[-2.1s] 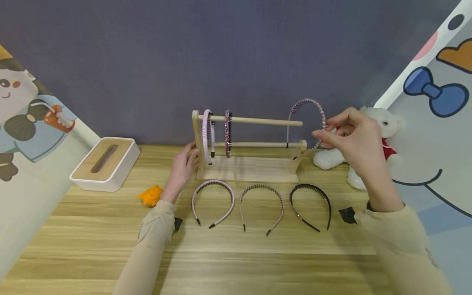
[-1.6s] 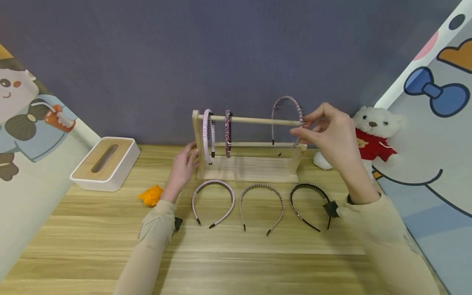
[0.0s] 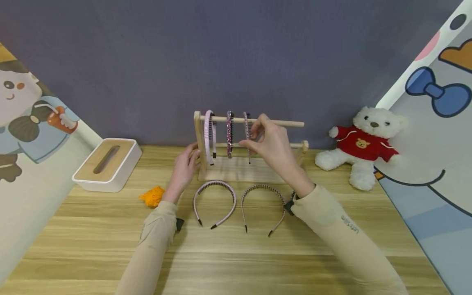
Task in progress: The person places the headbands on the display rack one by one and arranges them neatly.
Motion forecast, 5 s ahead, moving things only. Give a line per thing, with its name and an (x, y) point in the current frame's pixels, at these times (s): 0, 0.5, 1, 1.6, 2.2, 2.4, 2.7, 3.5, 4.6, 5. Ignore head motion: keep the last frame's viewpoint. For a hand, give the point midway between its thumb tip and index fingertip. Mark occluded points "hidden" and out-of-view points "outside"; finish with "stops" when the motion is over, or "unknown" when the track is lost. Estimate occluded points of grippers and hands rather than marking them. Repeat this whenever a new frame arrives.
black rhinestone headband: (309, 203) (309, 203) (309, 203) (309, 203) (309, 203) (309, 203) (312, 202) (314, 202) (320, 182) (324, 174)
right hand: (248, 138) (254, 134) (283, 141) (315, 166) (324, 185) (324, 189) (322, 191) (326, 192) (339, 174) (345, 170)

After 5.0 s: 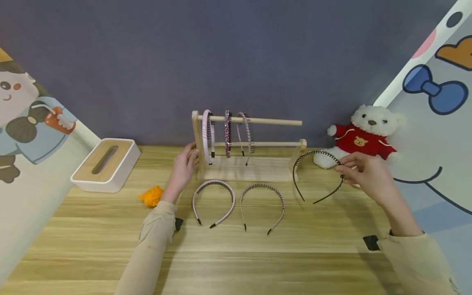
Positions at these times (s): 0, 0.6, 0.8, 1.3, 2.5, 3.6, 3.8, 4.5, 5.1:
black rhinestone headband: (318, 175) (320, 161) (319, 155) (317, 145) (295, 126) (260, 131) (259, 132) stops
right hand: (343, 168) (346, 159) (345, 156) (340, 148) (308, 134) (268, 138) (266, 139) (273, 137) (281, 157)

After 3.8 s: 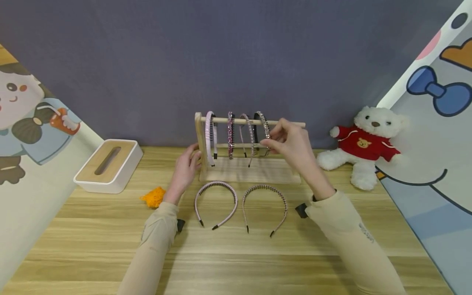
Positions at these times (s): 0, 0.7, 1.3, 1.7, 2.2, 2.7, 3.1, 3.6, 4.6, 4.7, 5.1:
thin pale beaded toothed headband: (265, 208) (265, 208) (265, 208) (265, 208) (265, 208) (265, 208) (265, 207) (268, 202) (280, 191) (282, 189) (291, 180)
right hand: (269, 140) (276, 138) (283, 159) (283, 177) (282, 193) (281, 197) (282, 198) (286, 191) (299, 179) (301, 178) (308, 171)

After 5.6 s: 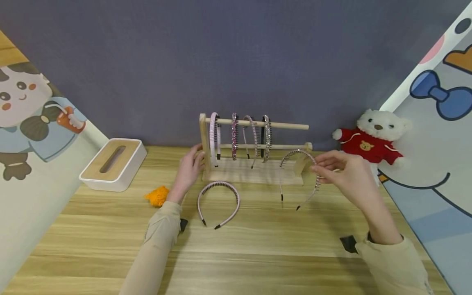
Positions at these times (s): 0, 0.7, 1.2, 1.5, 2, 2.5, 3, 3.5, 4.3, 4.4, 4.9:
thin pale beaded toothed headband: (299, 176) (309, 169) (314, 164) (316, 159) (318, 153) (315, 145) (304, 135) (292, 127) (280, 132) (279, 135) (279, 140)
right hand: (317, 167) (326, 159) (332, 155) (335, 152) (338, 145) (334, 138) (321, 129) (306, 121) (289, 127) (288, 130) (285, 133)

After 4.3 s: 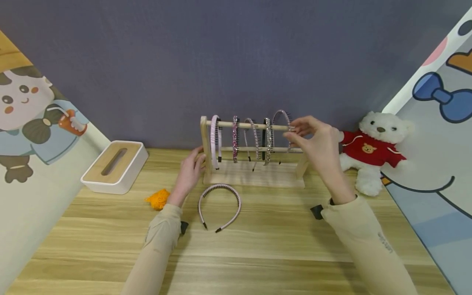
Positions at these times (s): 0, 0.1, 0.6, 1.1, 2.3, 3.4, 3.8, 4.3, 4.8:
thin pale beaded toothed headband: (281, 134) (281, 137) (280, 142) stops
right hand: (291, 130) (290, 132) (286, 136) (287, 137) (252, 183) (239, 195) stops

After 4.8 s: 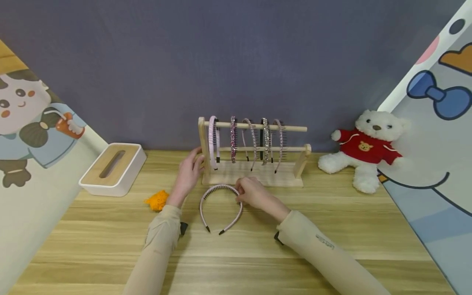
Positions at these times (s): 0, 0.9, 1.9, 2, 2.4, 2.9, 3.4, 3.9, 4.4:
light pink wrapped headband: (221, 207) (226, 206) (259, 200) (261, 200) (276, 196) (294, 189) (307, 185) (321, 179) (334, 163)
right hand: (237, 197) (244, 193) (278, 186) (281, 187) (297, 186) (318, 182) (333, 180) (350, 177) (360, 167)

